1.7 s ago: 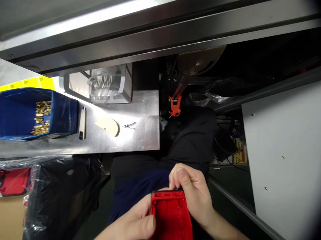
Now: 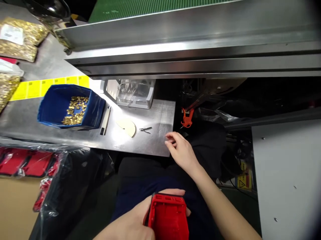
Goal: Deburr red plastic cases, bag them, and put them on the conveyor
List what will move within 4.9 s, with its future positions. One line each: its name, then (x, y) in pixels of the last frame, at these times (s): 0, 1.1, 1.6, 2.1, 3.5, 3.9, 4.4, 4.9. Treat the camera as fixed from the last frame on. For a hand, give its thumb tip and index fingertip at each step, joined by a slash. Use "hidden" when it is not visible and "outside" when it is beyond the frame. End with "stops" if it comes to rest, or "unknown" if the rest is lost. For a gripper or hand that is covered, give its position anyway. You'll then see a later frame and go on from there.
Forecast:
red plastic case with black trim: (169, 217) (160, 223) (161, 221) (163, 216) (162, 218) (158, 221) (160, 215) (161, 207)
metal nail clipper: (146, 129) (168, 177) (175, 198) (166, 198) (169, 187) (159, 193) (166, 197) (161, 201)
left hand: outside/(182, 193) outside/(172, 194) outside/(172, 187) outside/(174, 185) (154, 218)/(175, 185) (153, 219)/(175, 184) outside/(170, 181) outside/(169, 182)
right hand: (169, 141)/(166, 137) (169, 184)/(163, 179) (177, 206)/(170, 197) (169, 207)/(166, 200) (173, 194)/(166, 186) (166, 201)/(159, 190) (170, 203)/(164, 198) (164, 207)/(159, 204)

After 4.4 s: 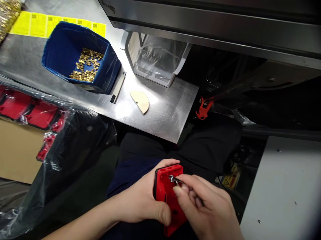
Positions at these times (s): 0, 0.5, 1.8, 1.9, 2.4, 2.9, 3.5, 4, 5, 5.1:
red plastic case with black trim: (169, 197) (167, 188) (149, 204) (147, 205) (150, 212) (141, 180) (136, 155) (151, 188) (153, 178) (156, 175)
metal nail clipper: (176, 181) (169, 183) (160, 180) (159, 180) (180, 168) (171, 119) (162, 103) stops
left hand: (174, 229)/(180, 166) outside/(178, 166) (150, 214)/(171, 210) (149, 213)/(171, 211) (148, 217)/(173, 205) (127, 163)/(162, 155) (116, 135)/(152, 139) (133, 150)/(176, 187) (143, 149)/(170, 163) (147, 144)/(168, 150)
right hand: (180, 188)/(174, 181) (173, 190)/(167, 185) (172, 194)/(164, 178) (172, 194)/(163, 177) (183, 180)/(177, 167) (169, 121)/(172, 119) (161, 113)/(160, 113) (176, 153)/(167, 150) (170, 200)/(162, 184) (170, 187)/(163, 187)

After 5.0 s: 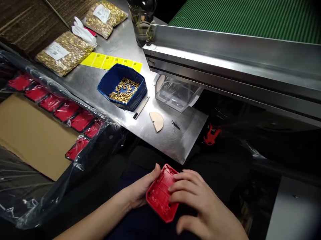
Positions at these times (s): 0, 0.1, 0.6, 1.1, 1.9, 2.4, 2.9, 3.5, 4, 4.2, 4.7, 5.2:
red plastic case with black trim: (164, 193) (166, 191) (186, 175) (185, 178) (183, 177) (182, 181) (180, 178) (177, 181) (180, 179) (180, 178) (176, 175) (174, 174)
left hand: (159, 164)/(179, 182) (161, 160)/(177, 170) (180, 173)/(179, 161) (187, 180)/(184, 167) (176, 167)/(179, 169) (172, 168)/(180, 169) (172, 165)/(179, 164) (171, 164)/(176, 168) (172, 164)/(177, 164) (170, 160)/(177, 164) (169, 160)/(176, 156) (171, 160)/(176, 156)
right hand: (178, 218)/(172, 201) (177, 207)/(171, 204) (193, 167)/(182, 165) (185, 165)/(176, 169) (193, 173)/(187, 168) (197, 178)/(190, 179) (192, 175)/(187, 178) (183, 176)/(176, 177) (187, 171)/(177, 170) (187, 170)/(177, 167) (184, 179)/(178, 180) (184, 171)/(181, 182)

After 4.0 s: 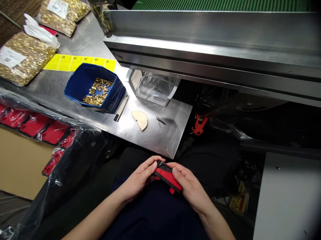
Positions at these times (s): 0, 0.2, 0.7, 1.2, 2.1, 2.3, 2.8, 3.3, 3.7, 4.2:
red plastic case with black trim: (167, 177) (167, 176) (163, 173) (162, 172) (161, 170) (162, 172) (170, 169) (168, 169) (168, 171) (174, 167)
left hand: (158, 163)/(164, 162) (156, 159)/(164, 161) (156, 159)/(163, 153) (157, 158)/(163, 153) (156, 153)/(163, 151) (157, 153)/(165, 154) (172, 192)/(169, 151) (169, 177)/(170, 153) (164, 158)/(168, 153) (171, 188)/(168, 153)
right hand: (172, 168)/(164, 167) (172, 167)/(164, 164) (169, 176)/(165, 178) (171, 167)/(170, 179) (171, 170)/(167, 173) (167, 171)/(168, 178) (175, 160)/(173, 170) (171, 162)/(171, 173) (168, 175)/(165, 175) (178, 162)/(172, 157)

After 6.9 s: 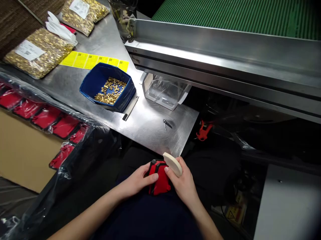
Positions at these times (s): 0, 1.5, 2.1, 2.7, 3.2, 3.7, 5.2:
red plastic case with black trim: (160, 178) (158, 206) (160, 204) (156, 205) (158, 206) stops
cream half-circle pad: (173, 164) (163, 215) (154, 211) (163, 213) (165, 214) (170, 214) (170, 214)
left hand: (159, 176)/(165, 165) (165, 171)/(175, 187) (169, 174)/(175, 192) (163, 171)/(170, 188) (163, 170)/(171, 185) stops
right hand: (166, 168)/(171, 168) (174, 227)/(176, 232) (165, 221)/(168, 225) (173, 218)/(176, 223) (172, 216)/(175, 218) (177, 217)/(177, 220) (177, 220)/(177, 222)

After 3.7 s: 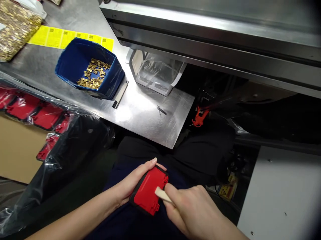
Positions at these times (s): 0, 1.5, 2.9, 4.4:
cream half-circle pad: (163, 195) (163, 194) (163, 181) (162, 190)

